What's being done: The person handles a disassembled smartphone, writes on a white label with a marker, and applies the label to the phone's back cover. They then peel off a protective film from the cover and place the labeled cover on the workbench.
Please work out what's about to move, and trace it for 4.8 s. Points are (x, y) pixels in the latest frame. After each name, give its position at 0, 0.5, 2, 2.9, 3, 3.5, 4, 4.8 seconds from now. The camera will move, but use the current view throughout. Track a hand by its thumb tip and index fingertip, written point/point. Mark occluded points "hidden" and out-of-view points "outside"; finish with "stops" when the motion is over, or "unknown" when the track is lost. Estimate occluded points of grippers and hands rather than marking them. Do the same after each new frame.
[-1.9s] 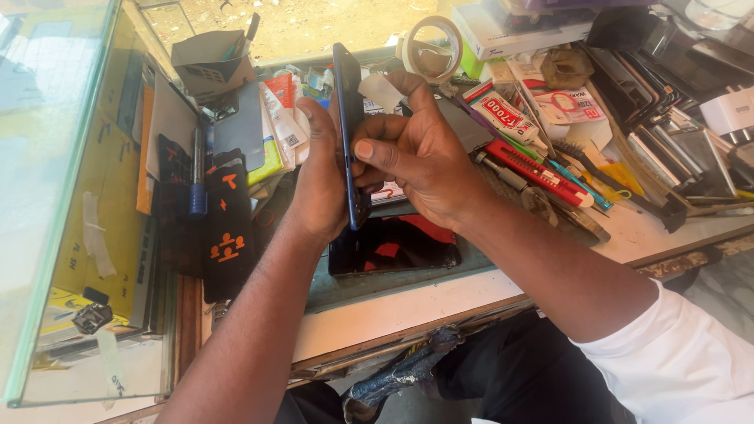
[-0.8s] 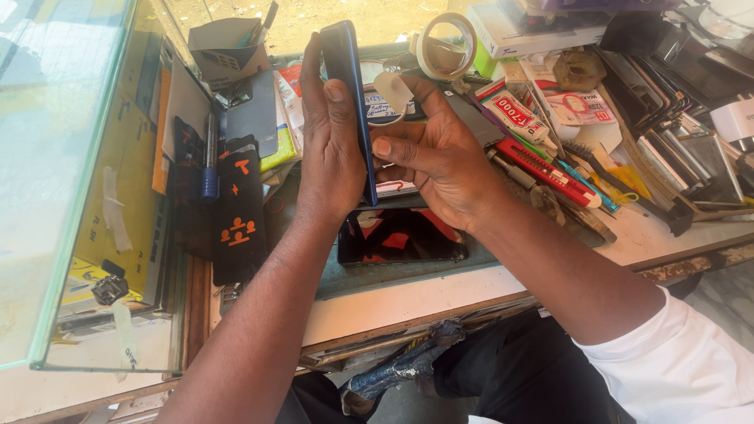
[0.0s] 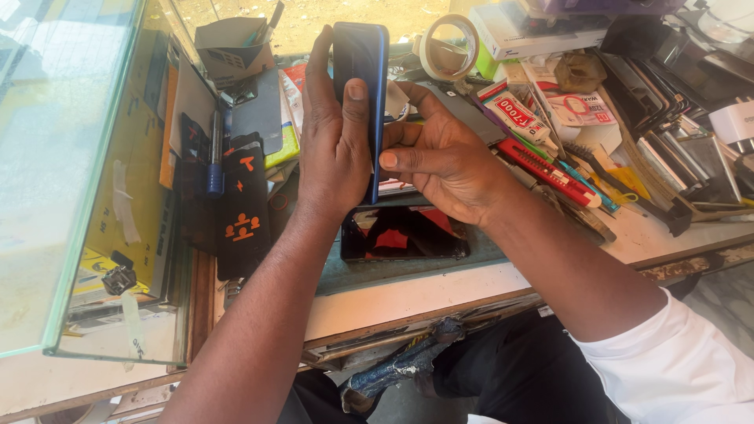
blue phone back cover: (368, 110) (376, 112) (374, 116) (371, 115) (373, 115) (375, 117) (367, 110) (385, 96)
small piece of white masking tape: (395, 99) hidden (400, 85) (406, 79) (407, 79) (430, 67) (430, 69) (442, 51)
left hand: (356, 87)/(325, 33) (362, 87)/(338, 35) (344, 84)/(351, 47) (343, 85)/(345, 41) (343, 85)/(345, 42) (350, 87)/(345, 50) (346, 82)/(333, 39) (384, 100)/(332, 28)
right hand: (390, 154)/(388, 87) (394, 157)/(381, 89) (394, 156)/(395, 69) (389, 154)/(406, 61) (390, 154)/(407, 59) (392, 153)/(438, 53) (394, 155)/(438, 58) (409, 135)/(446, 39)

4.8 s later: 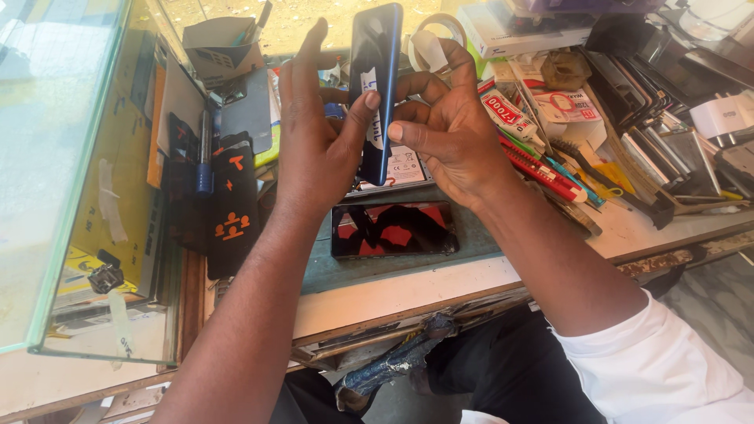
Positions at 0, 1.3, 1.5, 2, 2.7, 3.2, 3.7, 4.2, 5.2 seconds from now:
blue phone back cover: (373, 94) (372, 108) (377, 113) (374, 107) (375, 103) (373, 93) (374, 94) (385, 97) (391, 119)
small piece of white masking tape: (429, 49) (435, 25) (447, 22) (472, 20) (452, 30) (485, 22) (478, 22) (445, 28) (442, 18)
left hand: (373, 98)/(319, 28) (379, 143)/(378, 128) (384, 147)/(374, 129) (386, 136)/(368, 131) (382, 133)/(368, 129) (380, 126)/(361, 123) (381, 122)/(360, 119) (392, 149)/(391, 113) (375, 160)/(389, 126)
right hand: (398, 133)/(433, 38) (405, 145)/(452, 33) (432, 126)/(468, 18) (442, 117)/(490, 17) (425, 143)/(466, 36) (437, 127)/(499, 23) (437, 101)/(493, 20) (427, 111)/(461, 40) (421, 113)/(452, 25)

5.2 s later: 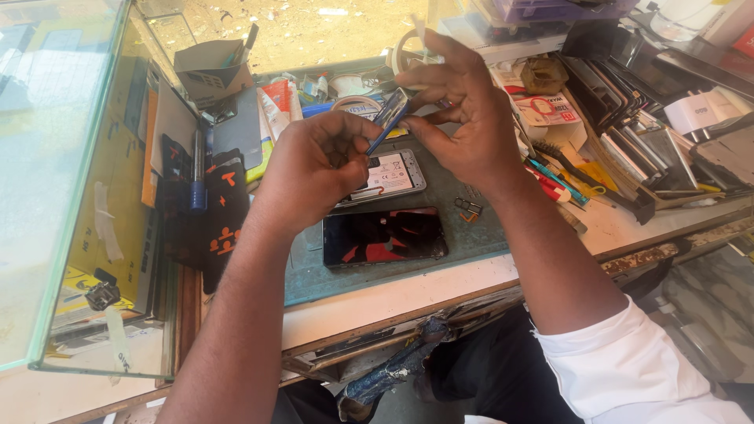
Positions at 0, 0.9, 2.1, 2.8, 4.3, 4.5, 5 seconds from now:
blue phone back cover: (377, 130) (363, 131) (366, 152) (363, 165) (350, 132) (350, 132) (360, 142)
small piece of white masking tape: (419, 33) (428, 28) (387, 80) (390, 105) (379, 125) (386, 118) (441, 67)
left hand: (364, 170)/(376, 136) (356, 134)/(361, 109) (366, 150)/(373, 131) (365, 160)/(378, 136) (324, 127)/(335, 102) (327, 131)/(341, 102) (338, 138)/(350, 113)
right hand: (406, 123)/(429, 39) (391, 123)/(441, 41) (381, 139)/(394, 78) (390, 139)/(403, 104) (356, 182)/(378, 120) (354, 182)/(384, 111) (368, 151)/(440, 69)

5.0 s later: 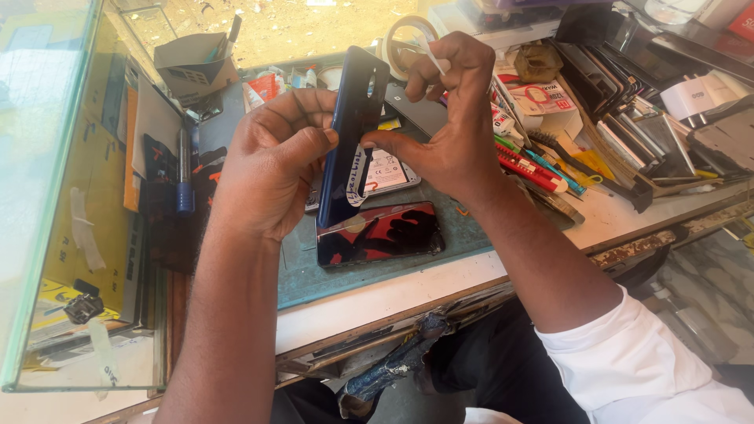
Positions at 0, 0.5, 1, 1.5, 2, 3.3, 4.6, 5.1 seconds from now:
blue phone back cover: (351, 137) (318, 110) (332, 122) (341, 112) (350, 110) (367, 106) (369, 108) (363, 103)
small piece of white masking tape: (432, 57) (388, 95) (399, 78) (401, 84) (386, 102) stops
left hand: (328, 134)/(340, 107) (291, 109)/(297, 73) (324, 121)/(325, 91) (337, 116)/(336, 84) (349, 116)/(346, 88) (384, 125)/(375, 90) (386, 131)/(379, 95) (382, 127)/(377, 87)
right hand: (360, 146)/(432, 59) (343, 200)/(387, 90) (417, 102)/(409, 72) (409, 97)/(412, 84) (391, 114)/(392, 73) (396, 101)/(395, 99) (397, 100)/(397, 101) (394, 105)/(390, 101)

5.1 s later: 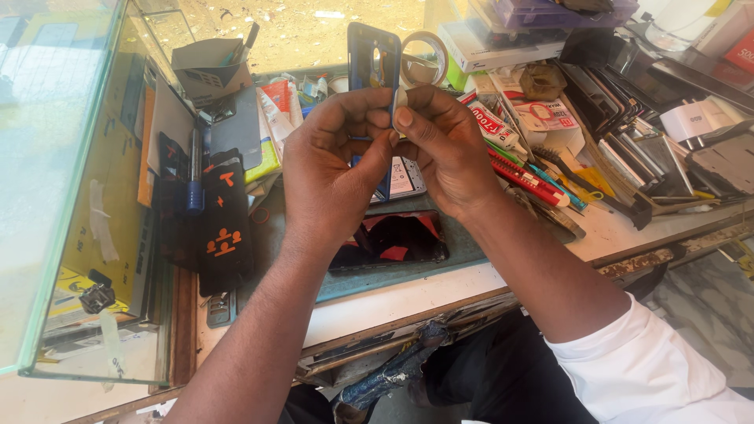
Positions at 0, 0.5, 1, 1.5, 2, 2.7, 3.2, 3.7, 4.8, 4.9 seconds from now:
blue phone back cover: (375, 112) (372, 113) (366, 117) (353, 127) (344, 129) (385, 144) (391, 147) (389, 152) (403, 135) (402, 133)
small piece of white masking tape: (399, 112) (402, 110) (385, 111) (373, 119) (374, 112) (391, 144) (375, 155) (374, 157) (384, 123) (382, 120)
left hand: (391, 136)/(389, 97) (401, 144)/(389, 93) (378, 119)/(373, 109) (362, 114)/(360, 116) (375, 117)/(357, 110) (382, 151)/(374, 143) (369, 150)/(364, 139) (363, 139)/(365, 137) (375, 132)/(375, 111) (375, 129)/(375, 107)
right hand: (404, 115)/(400, 111) (409, 115)/(402, 107) (384, 128)/(384, 118) (370, 144)/(372, 123) (367, 148)/(372, 117) (401, 168)/(364, 100) (393, 137)/(374, 108) (386, 132)/(368, 106) (396, 137)/(389, 80) (400, 134)/(392, 69)

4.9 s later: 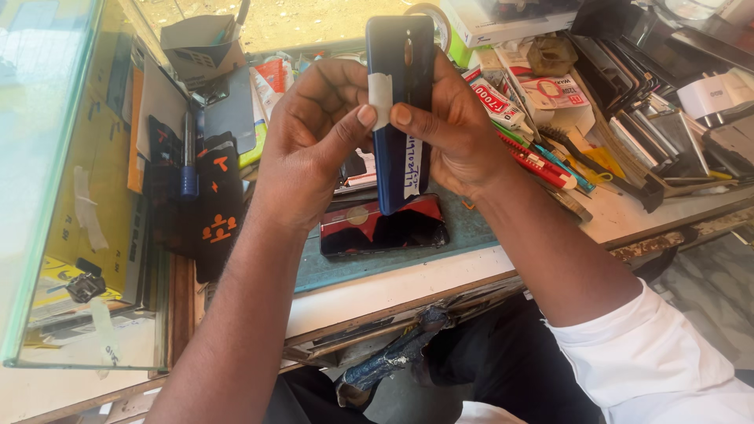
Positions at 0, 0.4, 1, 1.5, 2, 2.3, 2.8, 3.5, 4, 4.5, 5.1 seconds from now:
blue phone back cover: (401, 113) (383, 115) (388, 111) (379, 106) (369, 95) (368, 93) (376, 88) (377, 103) (389, 121) (397, 144) (403, 158)
small piece of white masking tape: (379, 99) (353, 104) (356, 95) (348, 91) (332, 82) (330, 78) (357, 69) (365, 80) (379, 86) hidden hidden
left hand: (371, 109)/(371, 86) (358, 87)/(351, 99) (368, 89)/(363, 87) (360, 94)/(345, 120) (348, 83)/(335, 116) (343, 80)/(338, 114) (350, 86)/(365, 72) (358, 94)/(366, 105) (366, 92)/(286, 52) (369, 96)/(357, 70) (377, 112)/(361, 85)
right hand: (399, 114)/(390, 45) (371, 122)/(381, 51) (395, 96)/(390, 48) (379, 115)/(381, 58) (384, 107)/(372, 64) (408, 80)/(376, 67) (408, 81)/(385, 55) (397, 94)/(363, 90) (406, 104)/(377, 166) (411, 100)/(363, 133) (403, 98)/(362, 144)

